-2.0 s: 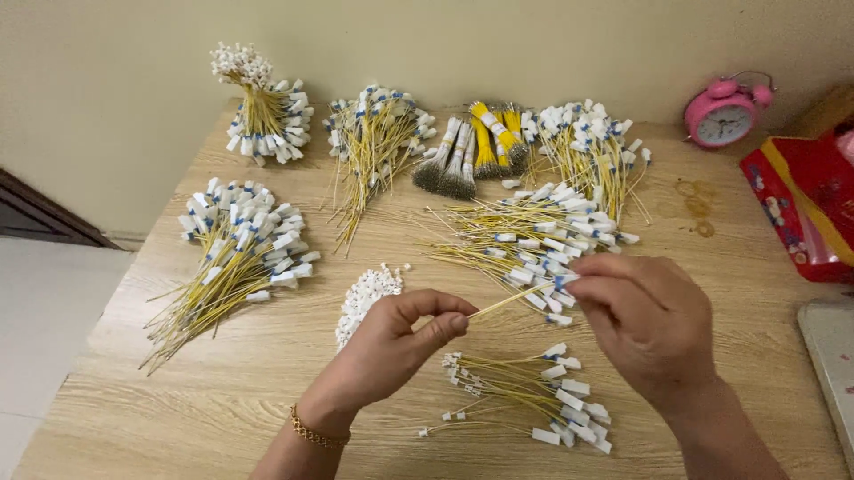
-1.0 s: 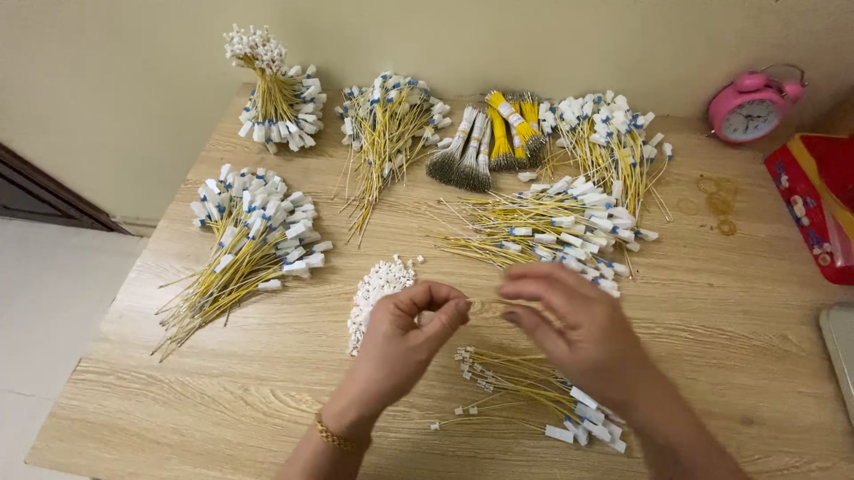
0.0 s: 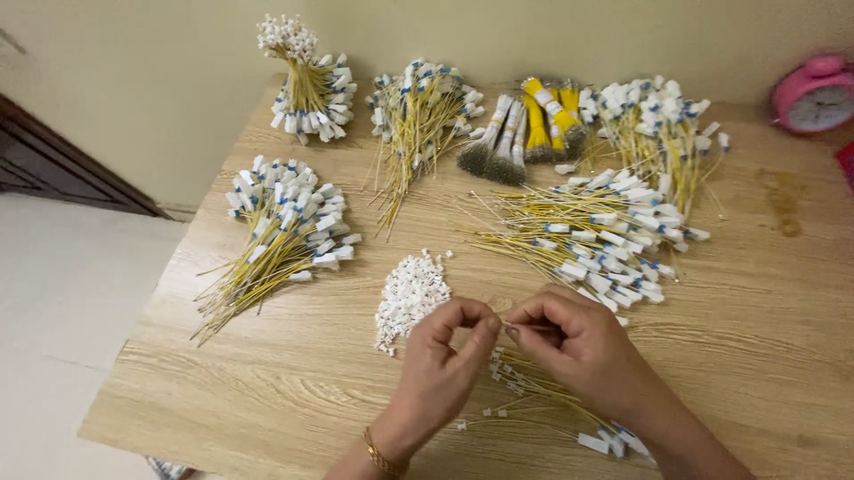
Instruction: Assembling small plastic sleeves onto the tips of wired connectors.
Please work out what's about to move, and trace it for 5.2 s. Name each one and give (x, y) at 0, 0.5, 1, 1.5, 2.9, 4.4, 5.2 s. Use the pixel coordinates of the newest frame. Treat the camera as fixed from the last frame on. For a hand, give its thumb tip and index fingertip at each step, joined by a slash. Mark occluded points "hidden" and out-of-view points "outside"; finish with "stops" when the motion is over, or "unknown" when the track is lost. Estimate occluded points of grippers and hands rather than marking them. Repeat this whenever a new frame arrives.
yellow wire with white connector: (510, 324) (522, 285) (522, 285) (515, 308) (518, 317) hidden hidden
left hand: (494, 327)/(499, 331) (455, 251)/(449, 243) (480, 267)/(474, 265) (490, 311)/(502, 300) (499, 322)/(509, 311) (498, 338)/(504, 328) (504, 294)/(504, 293)
right hand: (518, 340)/(512, 335) (527, 296)/(523, 297) (531, 291)/(523, 294) (526, 316)/(525, 323) (523, 325)/(527, 337) (549, 225)/(547, 221) (628, 289)/(622, 269)

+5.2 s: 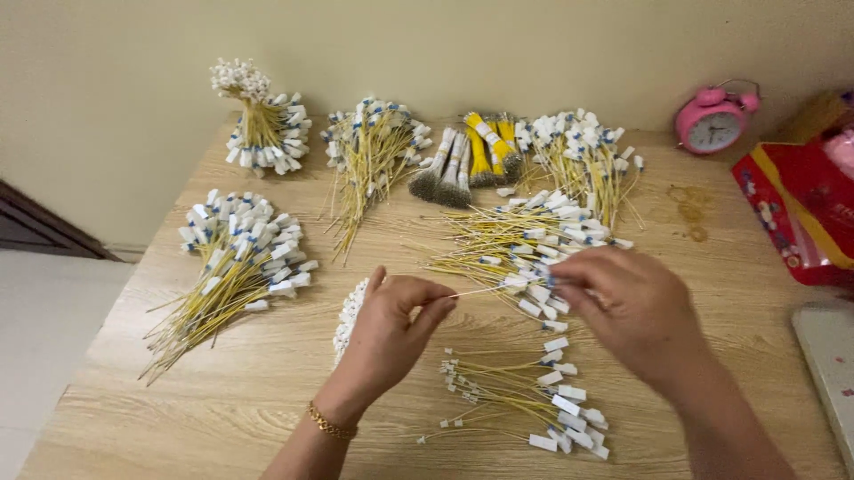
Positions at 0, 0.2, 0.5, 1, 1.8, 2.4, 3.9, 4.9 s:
yellow wire with white connector: (491, 289) (479, 300) (448, 316) (451, 312) (464, 290) (461, 297) (452, 317) (465, 319)
left hand: (454, 306)/(454, 305) (443, 313)/(444, 317) (439, 319)/(439, 321) (435, 321)/(440, 319) (395, 275)/(389, 266) (424, 289)/(425, 282) (429, 321)/(435, 311) (441, 327)/(447, 317)
right hand: (560, 292)/(554, 275) (520, 308)/(510, 286) (452, 323)/(445, 316) (463, 321)/(459, 322) (466, 294)/(460, 300) (466, 303)/(462, 309) (459, 324)/(460, 329) (467, 327)/(471, 334)

